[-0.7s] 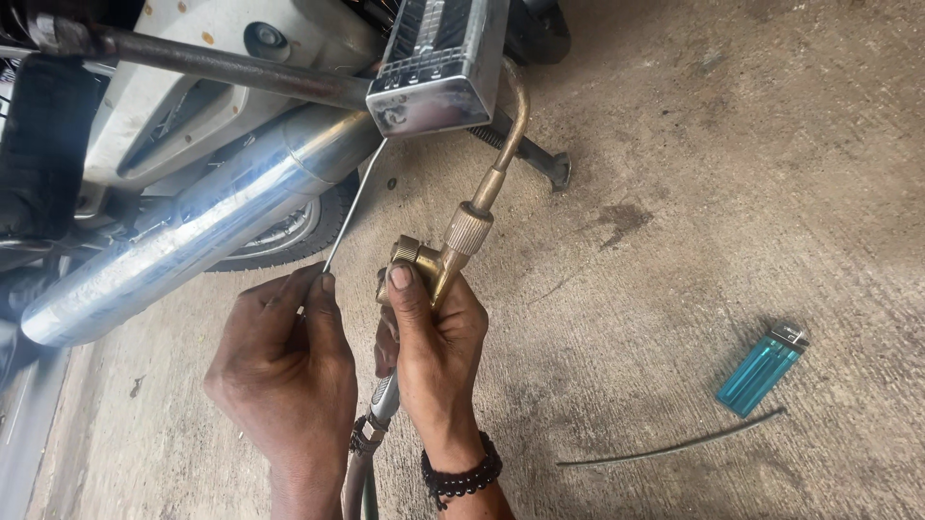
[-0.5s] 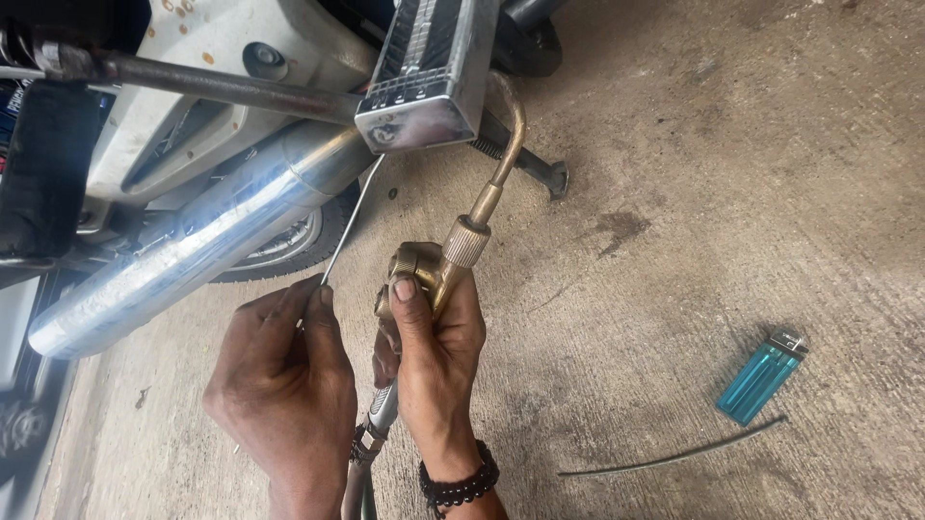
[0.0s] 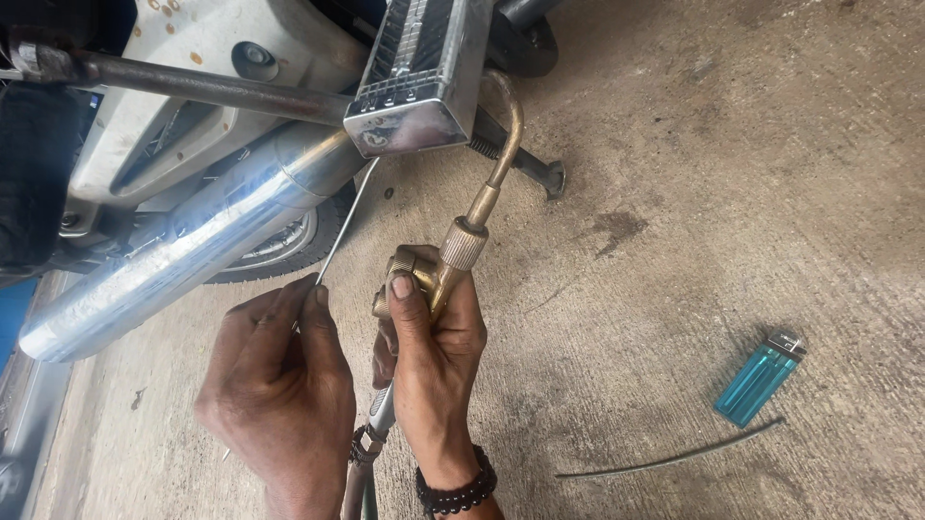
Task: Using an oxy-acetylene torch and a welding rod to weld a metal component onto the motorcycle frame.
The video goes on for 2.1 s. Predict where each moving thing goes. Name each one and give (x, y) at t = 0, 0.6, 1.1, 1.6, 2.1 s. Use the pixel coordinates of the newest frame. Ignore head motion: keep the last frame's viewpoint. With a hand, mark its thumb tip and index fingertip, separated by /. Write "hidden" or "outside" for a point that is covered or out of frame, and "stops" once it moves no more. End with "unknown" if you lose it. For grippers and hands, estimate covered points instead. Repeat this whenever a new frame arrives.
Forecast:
right hand: (403, 287)/(405, 266) (398, 288)/(401, 268) (396, 289)/(397, 269) (384, 295)/(377, 292) (380, 295)/(375, 293)

